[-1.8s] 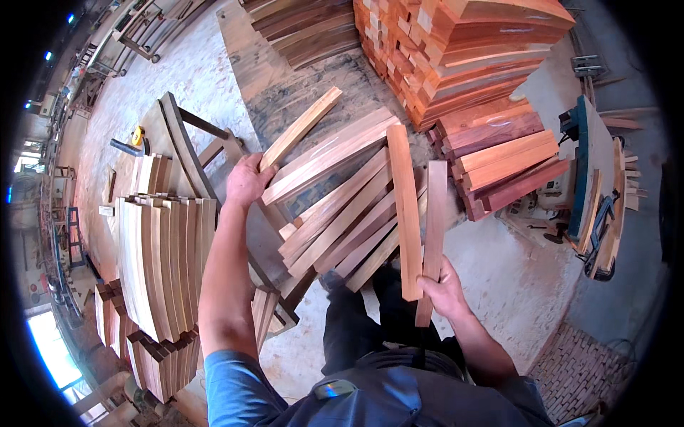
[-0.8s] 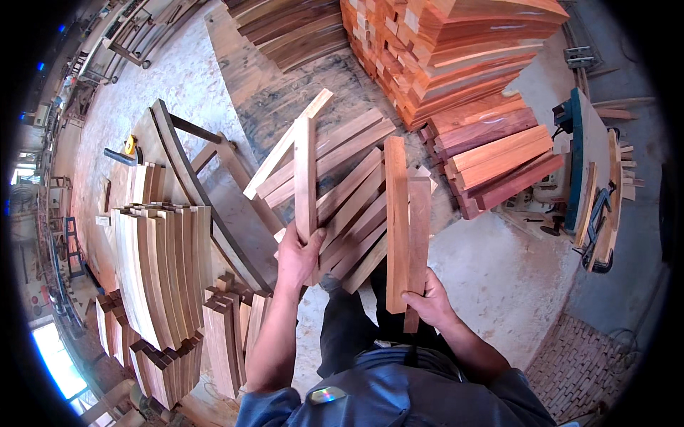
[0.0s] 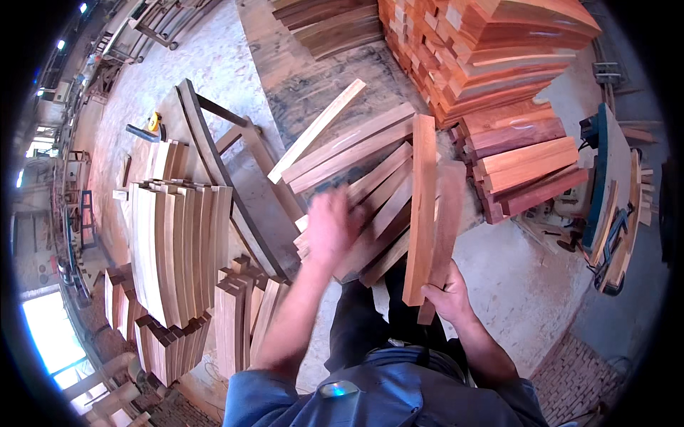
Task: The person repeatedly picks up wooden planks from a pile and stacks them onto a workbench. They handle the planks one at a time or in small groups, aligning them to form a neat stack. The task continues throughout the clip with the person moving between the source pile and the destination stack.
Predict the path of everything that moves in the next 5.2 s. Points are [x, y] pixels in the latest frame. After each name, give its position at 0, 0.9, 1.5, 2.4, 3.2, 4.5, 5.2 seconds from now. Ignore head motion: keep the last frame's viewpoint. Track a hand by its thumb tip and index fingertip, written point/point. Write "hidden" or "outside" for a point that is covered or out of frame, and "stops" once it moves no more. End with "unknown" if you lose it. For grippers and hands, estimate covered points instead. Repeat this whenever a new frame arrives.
orange wooden plank: [420, 211] [367, 202] [376, 204] [317, 249] [283, 285] [130, 307] [134, 299]
mauve wooden plank with chalk mark: [446, 240] [396, 222] [399, 228] [375, 152] [394, 169] stops
salmon wooden plank with chalk mark: [385, 216] [348, 205] [356, 204] [294, 249] [265, 287] [123, 302] [126, 294]
left hand: [356, 210]/[344, 186] [344, 234]/[360, 231] [377, 240]/[375, 228] [329, 313]/[330, 276] [311, 339]/[289, 304] [133, 336]/[115, 321] [131, 326]/[116, 309]
right hand: [421, 288]/[429, 263] [387, 267]/[382, 238] [392, 264]/[388, 239] [362, 214]/[365, 191] [273, 312]/[262, 283] [332, 282]/[333, 264] [361, 284]/[361, 270]

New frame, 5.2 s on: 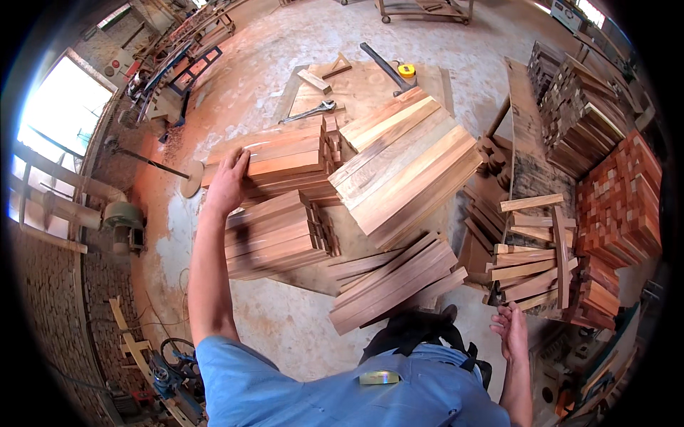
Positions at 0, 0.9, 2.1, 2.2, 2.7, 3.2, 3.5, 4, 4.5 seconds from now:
orange wooden plank: [283, 165] hidden hidden hidden hidden hidden hidden [263, 170] [263, 170]
mauve wooden plank with chalk mark: [561, 256] [559, 246] [559, 277] [560, 272] [548, 256] [531, 265] [539, 258] [557, 270] [523, 250]
salmon wooden plank with chalk mark: [280, 153] hidden hidden hidden hidden hidden hidden [261, 159] [261, 159]
pinkish-brown plank with chalk mark: [549, 224] [549, 224] [538, 229] [541, 233] [544, 247] [529, 257] [533, 256] [551, 266] [517, 246]
left hand: [240, 182]/[247, 151] [450, 241]/[473, 203] [516, 246]/[514, 251] [523, 252]/[521, 258] [533, 274]/[529, 274] [524, 288]/[521, 277] [539, 294]/[526, 271] [540, 318]/[542, 279] [504, 322]/[494, 283]
right hand: [516, 308]/[508, 302] [552, 285]/[567, 274] [554, 298]/[551, 296] [555, 290]/[551, 287] [546, 275]/[543, 268] [530, 281]/[524, 276] [537, 278]/[531, 271] [570, 256]/[552, 250] [533, 248]/[505, 248]

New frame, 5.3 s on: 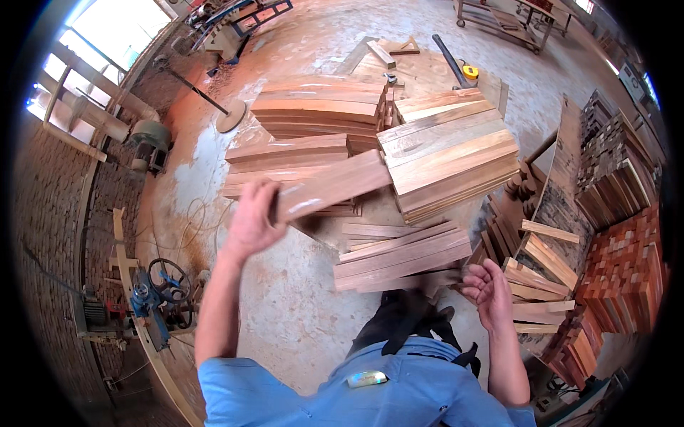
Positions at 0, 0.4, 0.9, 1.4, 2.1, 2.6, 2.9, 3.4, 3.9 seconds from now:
mauve wooden plank with chalk mark: [333, 192] [305, 173] [297, 169] hidden hidden hidden hidden hidden hidden
pinkish-brown plank with chalk mark: [329, 178] [304, 161] [296, 154] hidden hidden hidden hidden hidden hidden
dusky brown wooden plank: hidden hidden hidden [539, 309] [544, 304] [548, 288] [544, 285] [539, 281] [547, 281]
yellowish tan wooden plank: hidden hidden hidden hidden hidden hidden hidden [532, 294] [547, 292]
pale pink wooden plank: hidden hidden hidden [531, 318] [531, 318] [526, 316] [523, 315] [522, 339] [516, 351]
left hand: [278, 217]/[277, 185] [256, 184]/[265, 156] [246, 181]/[258, 157] [455, 273]/[483, 248] [503, 311]/[510, 295] [511, 291]/[525, 270] [508, 287]/[524, 268] [510, 304]/[512, 284] [515, 296]/[534, 284]
right hand: [498, 270]/[483, 262] [497, 281]/[482, 276] [471, 293]/[461, 287] [494, 318]/[484, 316] [524, 326]/[517, 323] [545, 313]/[534, 318] [545, 311]/[536, 314] [544, 333]/[537, 331] [539, 342]/[530, 342]

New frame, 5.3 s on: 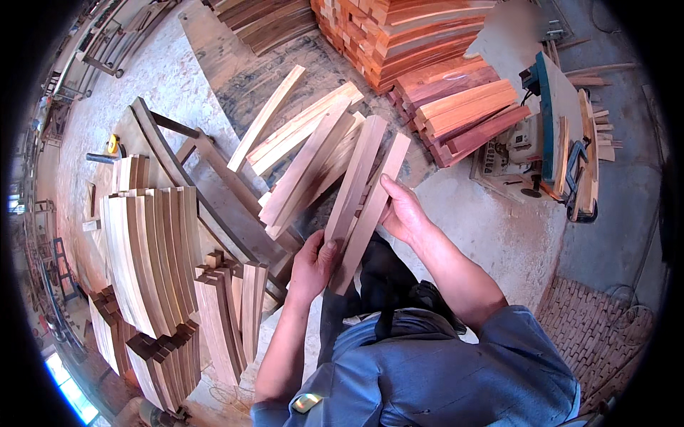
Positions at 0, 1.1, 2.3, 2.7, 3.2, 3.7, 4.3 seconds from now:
pale pink wooden plank: [372, 211] [273, 280] [244, 298] [246, 296] [246, 310] stops
pale mauve wooden plank: [353, 187] [247, 293] [232, 300] [234, 297] [234, 311] stops
cream wooden plank: [369, 195] [369, 195] [369, 195] [369, 195] [366, 198] [269, 238] [138, 245]
left hand: [333, 242]/[331, 234] [285, 328]/[252, 318] [255, 334]/[243, 328] [253, 326]/[245, 318] [255, 321]/[238, 312] [275, 306]/[246, 288] [159, 295]/[142, 289]
right hand: [385, 175]/[368, 176] [273, 252]/[266, 252] [277, 286]/[286, 292] [372, 195]/[380, 208] [365, 199]/[362, 195] [273, 272]/[251, 252] [317, 248]/[310, 240]

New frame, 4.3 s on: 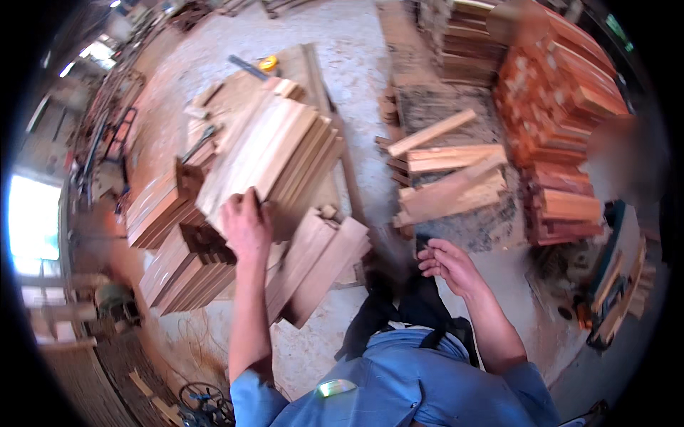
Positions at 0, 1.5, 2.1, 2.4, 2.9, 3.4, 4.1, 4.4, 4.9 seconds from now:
yellowish tan wooden plank: [456, 193] [456, 193] [456, 193] [448, 193] [451, 202] [459, 209] [463, 213] [476, 226] [460, 216]
light pinkish-tan wooden plank: hidden [487, 220] [489, 228] [483, 233] [480, 235] [480, 232] [483, 233] [489, 237] [499, 228]
left hand: [260, 207]/[248, 191] [445, 266]/[446, 240] [440, 254]/[437, 231] [397, 225]/[391, 197] [408, 244]/[400, 237] [413, 247]/[423, 260] [422, 269]/[426, 261] [430, 280]/[434, 271] [414, 273]/[409, 237]
right hand: [436, 250]/[427, 242] [478, 226]/[472, 220] [481, 231]/[476, 226] [481, 232]/[476, 229] [476, 233]/[472, 234] [484, 225]/[474, 230] [484, 231]/[484, 243] [494, 239]/[494, 243] [443, 231]/[434, 220]

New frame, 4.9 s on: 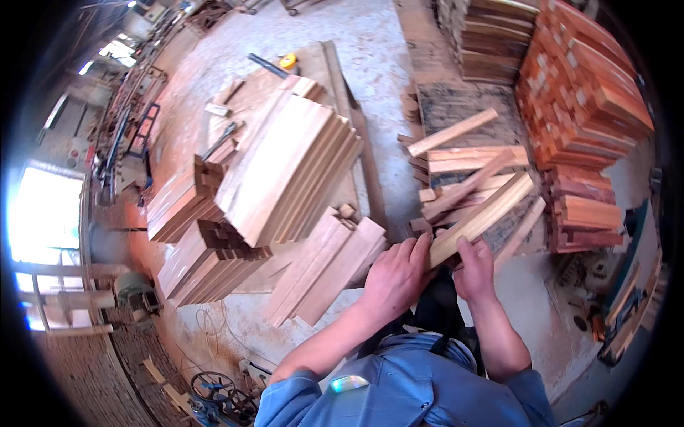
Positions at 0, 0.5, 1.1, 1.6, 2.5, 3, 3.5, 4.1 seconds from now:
dusky brown wooden plank: [468, 185] [468, 185] [468, 185] [475, 179] [486, 224] [482, 238] stops
yellowish tan wooden plank: [478, 221] [255, 116] [252, 123] [256, 134] stops
left hand: [428, 277]/[425, 239] [240, 162]/[229, 151] [237, 162]/[227, 146] [438, 211]/[433, 187] [446, 265]/[454, 242] [421, 224]/[413, 201] [423, 240]/[416, 242] [430, 244]/[421, 246]
right hand: [461, 235]/[452, 223] [470, 260]/[466, 254] [470, 266]/[464, 265] [475, 259]/[470, 259] [473, 235]/[469, 231] [481, 235]/[476, 239] [483, 241]/[478, 252] [487, 252]/[481, 257]

